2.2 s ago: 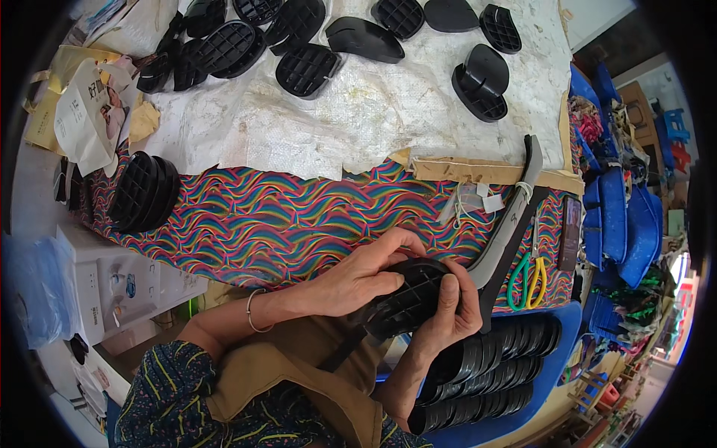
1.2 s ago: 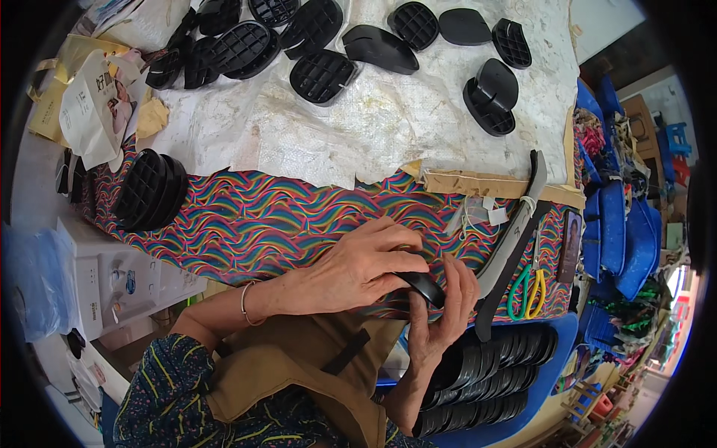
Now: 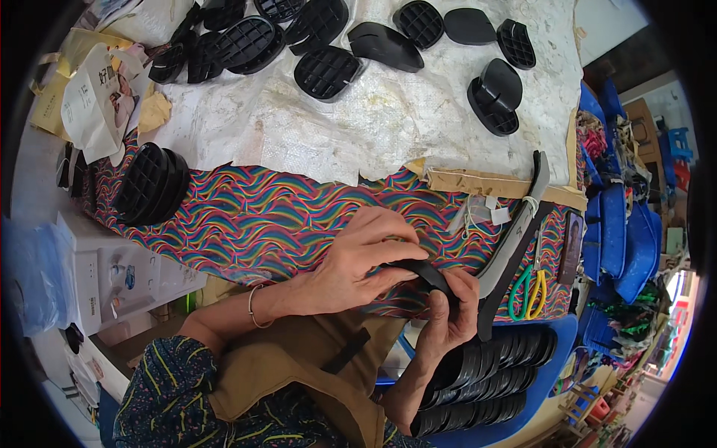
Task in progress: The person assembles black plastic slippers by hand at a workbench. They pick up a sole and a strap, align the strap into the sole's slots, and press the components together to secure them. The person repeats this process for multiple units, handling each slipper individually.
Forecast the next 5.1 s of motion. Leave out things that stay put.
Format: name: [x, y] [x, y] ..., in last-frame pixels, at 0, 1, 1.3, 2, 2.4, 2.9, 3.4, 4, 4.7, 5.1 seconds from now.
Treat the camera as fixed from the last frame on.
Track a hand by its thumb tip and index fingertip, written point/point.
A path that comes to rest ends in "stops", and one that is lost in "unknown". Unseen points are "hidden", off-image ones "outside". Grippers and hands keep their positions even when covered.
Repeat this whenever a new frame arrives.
black plastic sole piece: [423, 280] [431, 273] [434, 268] [433, 267] [437, 265] [440, 274] [416, 262] [421, 268] [425, 272] [418, 269]
left hand: [408, 275]/[423, 252] [411, 267]/[411, 243] [409, 261]/[412, 236] [399, 251]/[405, 237] [410, 250]/[411, 235] [425, 281]/[431, 241] [388, 263]/[422, 235] [396, 274]/[420, 256] [393, 278]/[424, 262] [394, 277]/[423, 256]
right hand: [429, 289]/[445, 275] [436, 283]/[450, 269] [440, 278]/[451, 265] [441, 274]/[453, 261] [450, 274]/[457, 261] [476, 278]/[468, 261] [427, 274]/[435, 254] [418, 279]/[437, 266] [438, 278]/[442, 263] [427, 279]/[437, 264]

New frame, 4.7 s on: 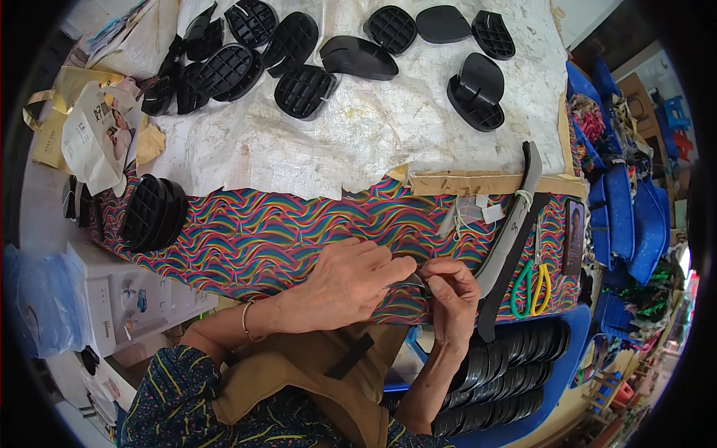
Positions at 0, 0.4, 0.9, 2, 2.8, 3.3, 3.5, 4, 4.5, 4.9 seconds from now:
black plastic sole piece: [416, 278] [408, 275] [408, 271] [407, 285] [421, 276] [431, 262] [437, 263] [432, 270] [429, 264] [430, 262]
left hand: [384, 286]/[410, 268] [385, 285]/[409, 262] [391, 280]/[406, 258] [388, 292]/[409, 273] [398, 274]/[427, 250] [404, 261]/[418, 247] [419, 296]/[432, 242] [420, 324]/[429, 257] [407, 274]/[412, 240] [407, 264]/[406, 231]
right hand: [430, 282]/[434, 267] [420, 284]/[427, 268] [421, 278]/[429, 271] [417, 289]/[424, 302] [452, 267]/[445, 242] [472, 273]/[470, 247] [472, 270]/[467, 246] [463, 266]/[454, 244] [465, 270]/[465, 250] [464, 273]/[468, 254]

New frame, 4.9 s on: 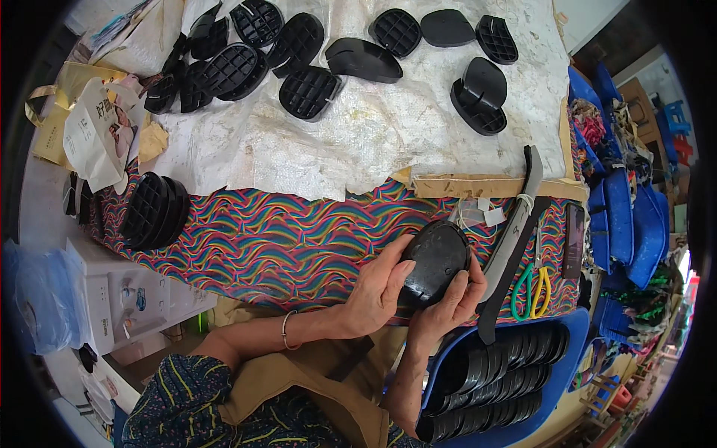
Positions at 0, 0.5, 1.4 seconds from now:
left hand: [410, 266]/[408, 234] [406, 251]/[414, 245] [408, 242]/[416, 253]

